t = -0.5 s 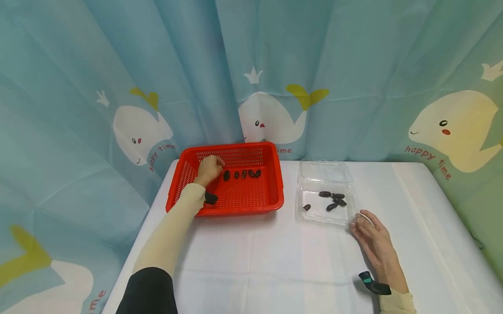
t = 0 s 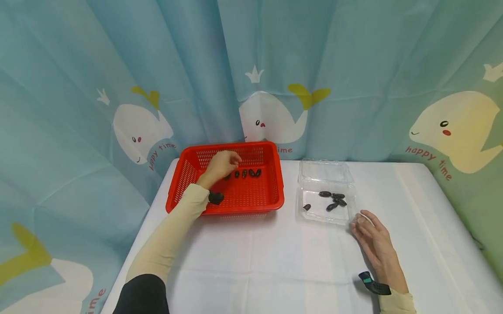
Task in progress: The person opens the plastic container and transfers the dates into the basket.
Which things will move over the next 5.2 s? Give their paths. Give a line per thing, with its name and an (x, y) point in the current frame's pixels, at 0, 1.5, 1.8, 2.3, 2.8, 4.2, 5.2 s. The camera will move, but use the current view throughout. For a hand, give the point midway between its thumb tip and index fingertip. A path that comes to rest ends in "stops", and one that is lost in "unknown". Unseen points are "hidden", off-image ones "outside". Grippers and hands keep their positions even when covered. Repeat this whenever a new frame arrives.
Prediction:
dark dried date: (332, 207) (332, 207) (332, 207) (332, 207) (335, 207) (346, 208) (311, 189)
left hand: (239, 164) (322, 193) (332, 201) (336, 206) (337, 209) (346, 209) (312, 191)

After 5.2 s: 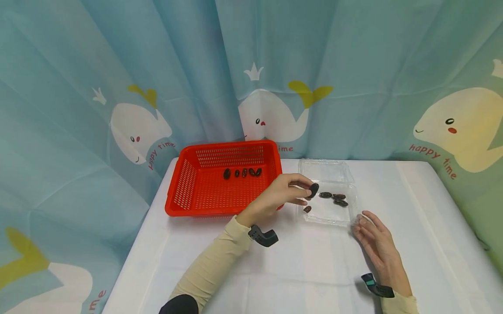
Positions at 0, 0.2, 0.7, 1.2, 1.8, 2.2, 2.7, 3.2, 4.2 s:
dark dried date: (313, 190) (304, 188) (281, 180) (264, 176) (259, 178) (258, 179) stops
left hand: (313, 191) (304, 188) (280, 178) (264, 175) (259, 176) (257, 177) (256, 178) (254, 178) (264, 165)

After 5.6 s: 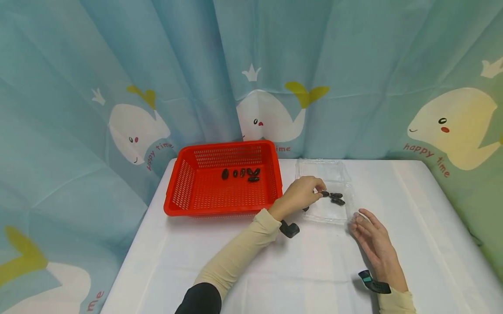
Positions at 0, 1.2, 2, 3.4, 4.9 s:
dark dried date: (325, 194) (326, 196) hidden (324, 193) (254, 176)
left hand: (324, 192) (326, 198) (328, 197) (322, 193) (253, 174)

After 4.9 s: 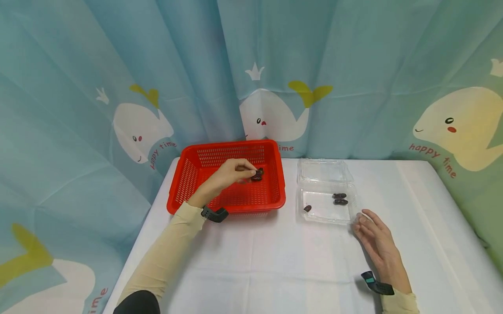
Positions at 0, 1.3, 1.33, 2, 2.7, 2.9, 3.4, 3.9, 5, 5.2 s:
left hand: (256, 174) (244, 174) (244, 174) (243, 176) (247, 175) (250, 174) (260, 169) (281, 173) (341, 195) (342, 196)

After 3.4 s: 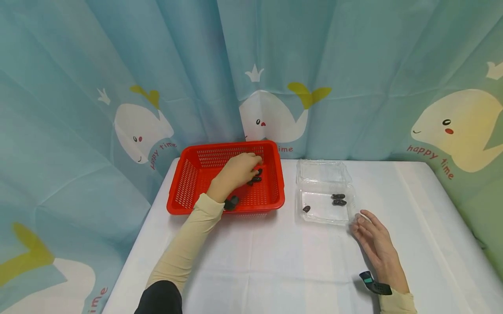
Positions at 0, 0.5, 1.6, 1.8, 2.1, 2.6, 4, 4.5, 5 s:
dark dried date: (339, 196) (339, 196) (339, 196) (339, 196) (339, 196) (338, 197) (341, 198) (341, 195) (336, 185)
left hand: (260, 170) (280, 174) (339, 195) (340, 197) (337, 196) (338, 198) (344, 205) (340, 198) (336, 187)

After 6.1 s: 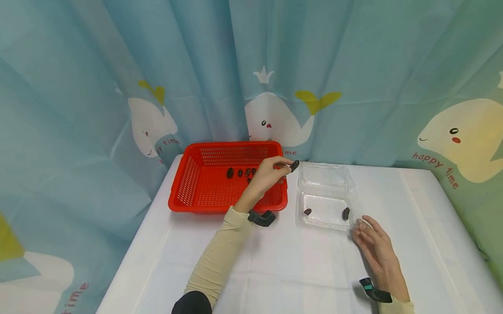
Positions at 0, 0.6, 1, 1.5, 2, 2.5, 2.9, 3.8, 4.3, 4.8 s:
dark dried date: (294, 166) (272, 171) (259, 176) (248, 181) (246, 183) stops
left hand: (292, 167) (269, 171) (256, 176) (246, 179) (243, 181) (241, 182) (241, 182) (243, 171) (263, 172) (295, 182)

